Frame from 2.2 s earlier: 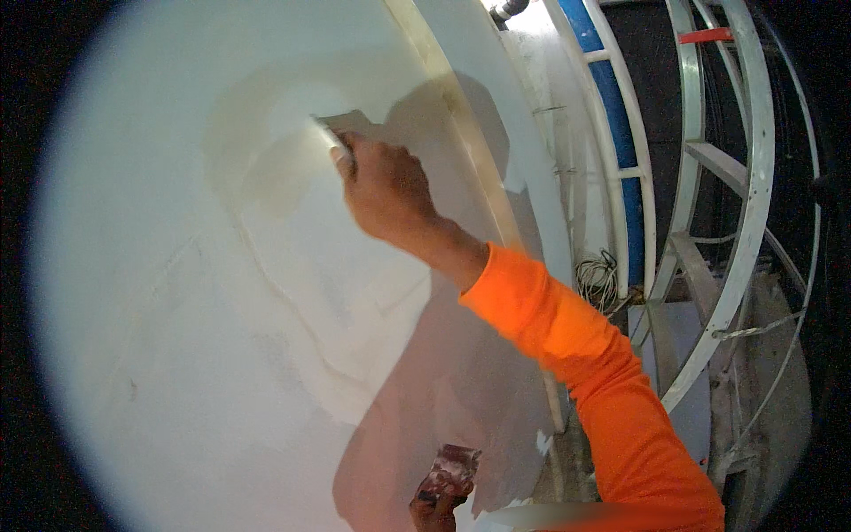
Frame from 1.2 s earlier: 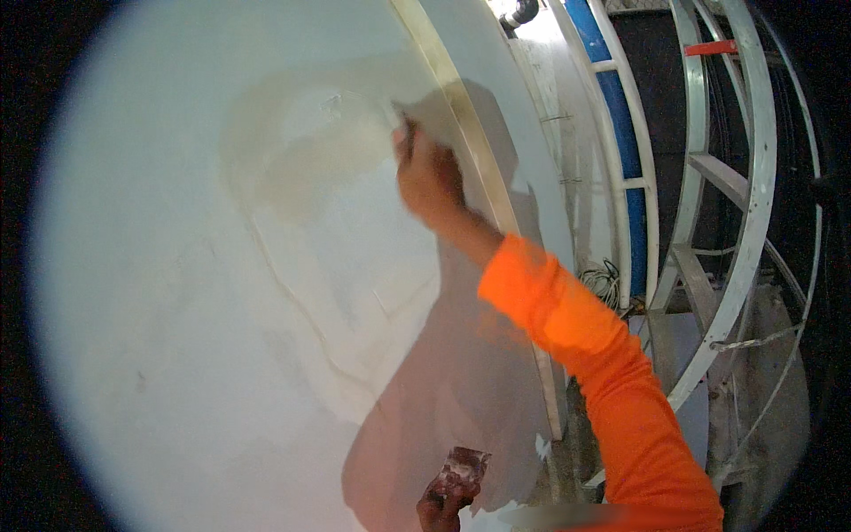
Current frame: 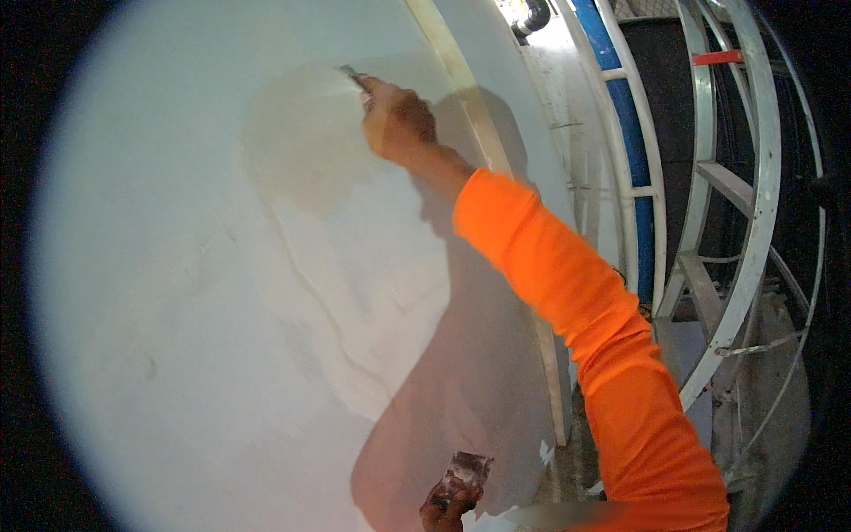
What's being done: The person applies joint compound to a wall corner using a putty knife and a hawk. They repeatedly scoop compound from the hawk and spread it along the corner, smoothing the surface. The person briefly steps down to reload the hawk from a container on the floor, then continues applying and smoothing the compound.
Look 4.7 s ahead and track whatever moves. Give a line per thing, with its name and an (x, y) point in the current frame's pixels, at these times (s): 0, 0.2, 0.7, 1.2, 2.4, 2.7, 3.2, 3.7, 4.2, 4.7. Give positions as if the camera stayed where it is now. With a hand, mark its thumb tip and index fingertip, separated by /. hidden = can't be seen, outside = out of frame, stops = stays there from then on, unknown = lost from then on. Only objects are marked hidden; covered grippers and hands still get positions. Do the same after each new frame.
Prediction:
wide metal putty scraper: (358, 80) (282, 160) (309, 82) (385, 84) (413, 85) (284, 153) (425, 100) (304, 268) (445, 104) (422, 266)
narrow metal putty scraper: (464, 479) (466, 476) (465, 477) (473, 477) (469, 472) (464, 471) (473, 472) (474, 471) (481, 452) (467, 441)
left hand: (460, 490)/(461, 481) (461, 488)/(462, 480) (461, 486)/(461, 476) (472, 490)/(468, 477) (465, 480)/(465, 473) (461, 480)/(458, 469) (470, 483)/(466, 470) (471, 482)/(470, 474) (479, 458)/(478, 461) (467, 448)/(458, 433)
right hand: (365, 99)/(359, 83) (326, 168)/(296, 136) (326, 102)/(320, 85) (383, 92)/(385, 83) (412, 98)/(416, 88) (326, 173)/(308, 151) (424, 112)/(428, 105) (339, 273)/(308, 241) (442, 115)/(439, 107) (445, 278)/(426, 248)

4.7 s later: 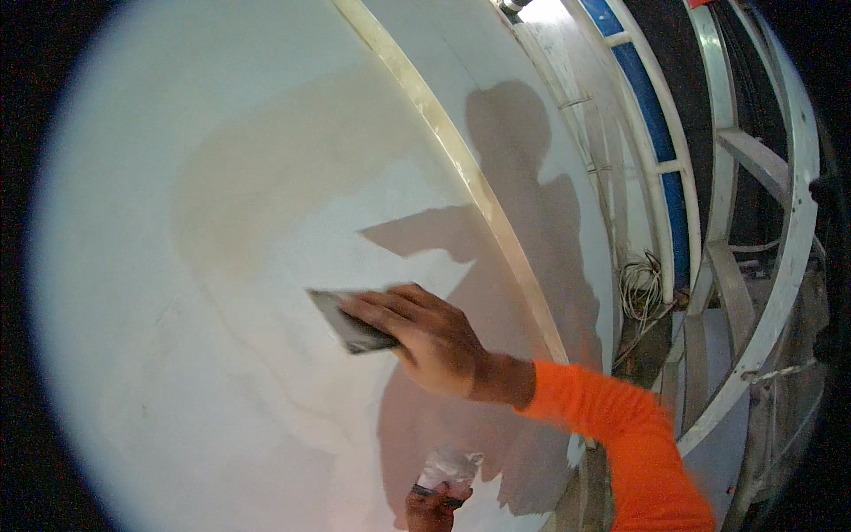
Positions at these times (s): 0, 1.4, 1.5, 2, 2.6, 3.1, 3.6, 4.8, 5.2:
wide metal putty scraper: (354, 319) (476, 388) (495, 371) (579, 398) (614, 465) outside hidden hidden hidden
narrow metal putty scraper: (447, 475) (437, 431) (452, 434) (494, 490) (552, 474) (586, 489) outside outside outside
left hand: (445, 484)/(441, 465) (443, 445)/(440, 426) (450, 455)/(446, 433) (490, 492)/(496, 486) (541, 481)/(547, 480) (570, 490)/(579, 489) outside outside outside
right hand: (387, 327)/(353, 302) (485, 397)/(485, 389) (498, 388)/(500, 375) (580, 409)/(576, 399) (604, 468)/(609, 459) outside unknown

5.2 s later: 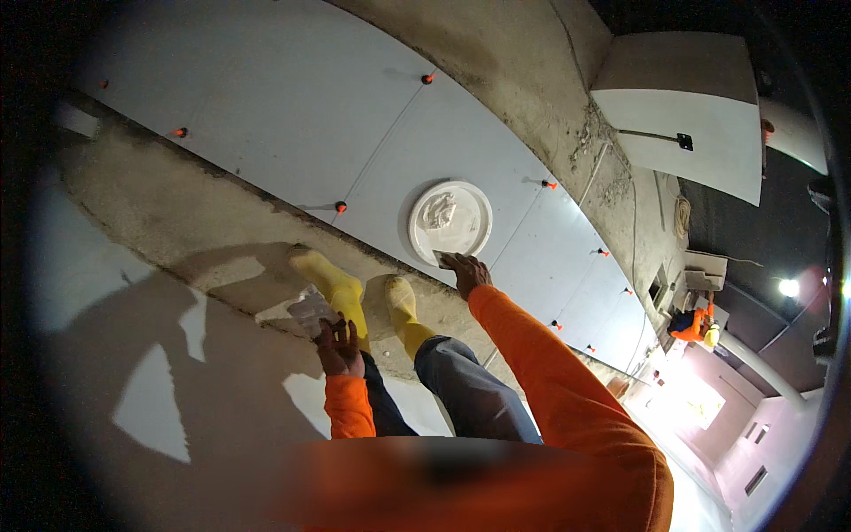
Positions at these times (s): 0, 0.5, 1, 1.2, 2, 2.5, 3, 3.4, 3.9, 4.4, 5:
wide metal putty scraper: (448, 261) (440, 239) (452, 245) (450, 238) (443, 233) hidden hidden hidden hidden hidden hidden
narrow metal putty scraper: (312, 314) (309, 296) (308, 292) (306, 294) (339, 322) hidden hidden hidden hidden hidden hidden
left hand: (319, 326)/(326, 319) (319, 313)/(317, 300) (317, 307)/(318, 297) (315, 310)/(316, 300) (343, 343)/(330, 317) unknown
right hand: (461, 269)/(447, 254) (448, 247)/(435, 234) (459, 250)/(445, 247) (459, 244)/(442, 236) (451, 246)/(442, 226) unknown

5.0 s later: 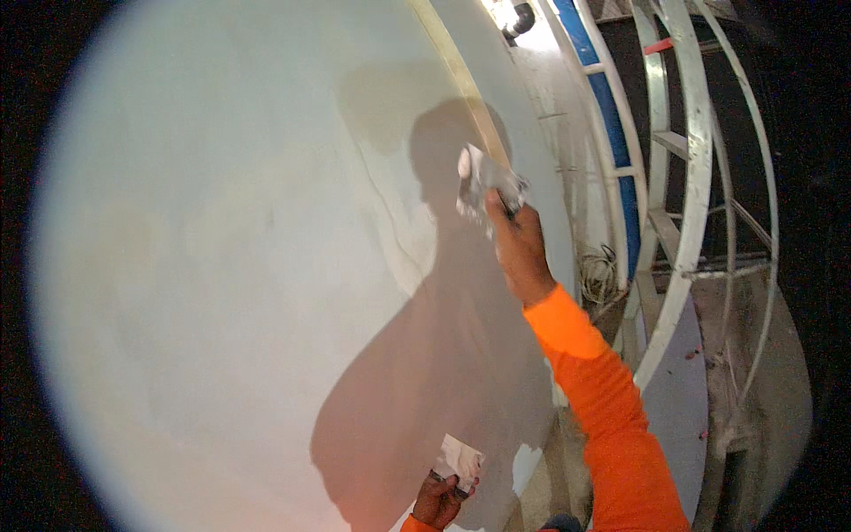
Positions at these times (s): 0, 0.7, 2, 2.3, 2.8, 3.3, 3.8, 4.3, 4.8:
wide metal putty scraper: (488, 188) (366, 123) (346, 165) (394, 250) (340, 101) (369, 203) (391, 186) (330, 127) (409, 265)
narrow metal putty scraper: (457, 464) (452, 440) (462, 432) (463, 436) (465, 432) (465, 438) (466, 438) (471, 438) (472, 443)
left hand: (450, 472)/(457, 456) (452, 451)/(440, 430) (463, 446)/(451, 417) (463, 449)/(447, 426) (463, 442)/(458, 418) (463, 445)/(458, 429) (465, 447)/(459, 426) (470, 447)/(468, 427) (469, 451)/(465, 432)
right hand: (487, 194)/(480, 199) (388, 131)/(364, 112) (369, 162)/(332, 156) (398, 244)/(365, 244) (358, 104)/(334, 95) (388, 205)/(358, 192) (408, 194)/(385, 177) (347, 130)/(320, 119) (414, 258)/(385, 262)

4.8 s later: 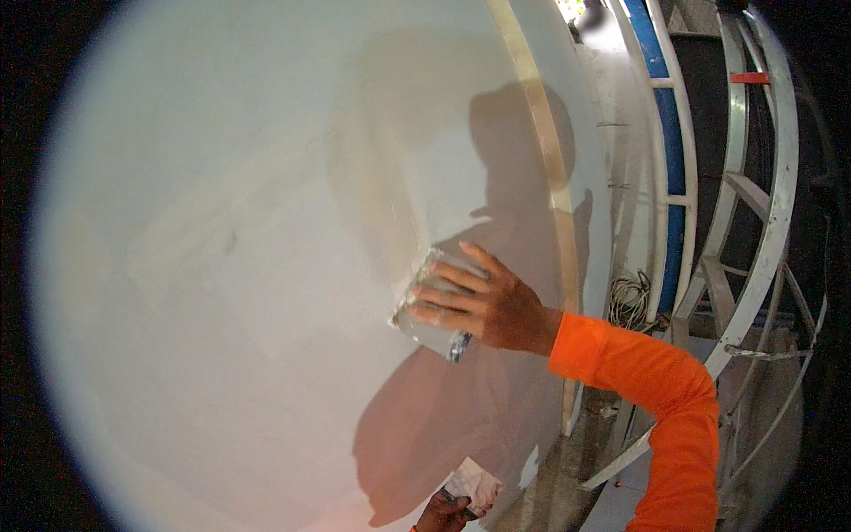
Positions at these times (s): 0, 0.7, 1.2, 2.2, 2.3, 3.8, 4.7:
wide metal putty scraper: (437, 305) (416, 112) (395, 143) (405, 121) (409, 130) (534, 407) (437, 251)
narrow metal putty scraper: (471, 487) (477, 487) (476, 488) (474, 489) (474, 490) (445, 442) (463, 463)
left hand: (466, 497)/(466, 471) (472, 497)/(475, 471) (470, 498)/(474, 477) (470, 496)/(474, 474) (468, 497)/(472, 476) (447, 459)/(441, 440) (462, 473)/(464, 476)
right hand: (445, 295)/(408, 297) (443, 132)/(413, 99) (423, 144)/(381, 127) (434, 123)/(396, 97) (440, 141)/(401, 114) (530, 416)/(524, 412) (465, 265)/(438, 232)

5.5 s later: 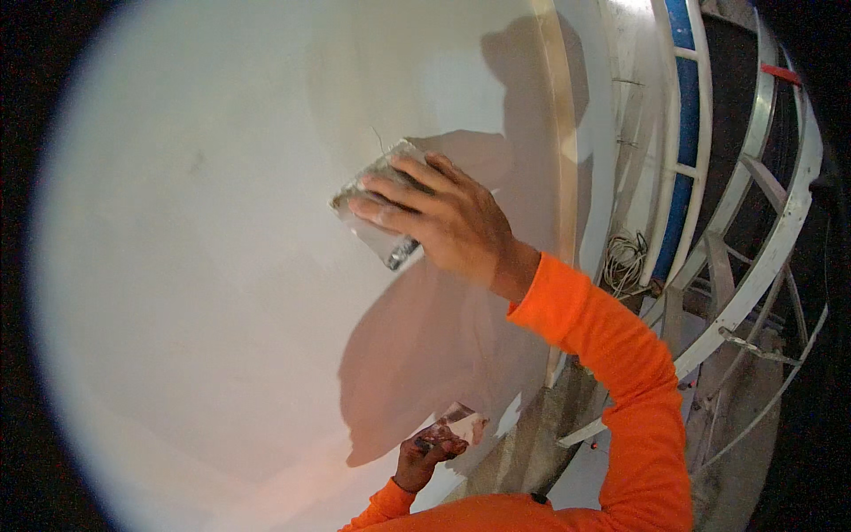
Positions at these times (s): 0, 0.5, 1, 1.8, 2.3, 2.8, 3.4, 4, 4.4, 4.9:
wide metal putty scraper: (386, 205) (437, 312) (367, 145) (435, 325) (455, 135) (475, 126) (439, 256) (419, 209) (448, 283) (433, 279)
left hand: (452, 445)/(455, 439) (451, 450)/(453, 452) (452, 445)/(455, 442) (450, 455)/(451, 455) (450, 452)/(447, 443) (455, 457)/(451, 457) (464, 439)/(463, 437) (468, 439)/(466, 438) (469, 439)/(466, 436) (463, 435)/(469, 431)
right hand: (405, 208)/(356, 206) (443, 330)/(414, 321) (396, 144)/(340, 135) (444, 336)/(416, 320) (475, 156)/(451, 120) (477, 143)/(473, 119) (440, 275)/(428, 241) (429, 223)/(412, 184) (450, 288)/(428, 263) (434, 280)/(408, 262)

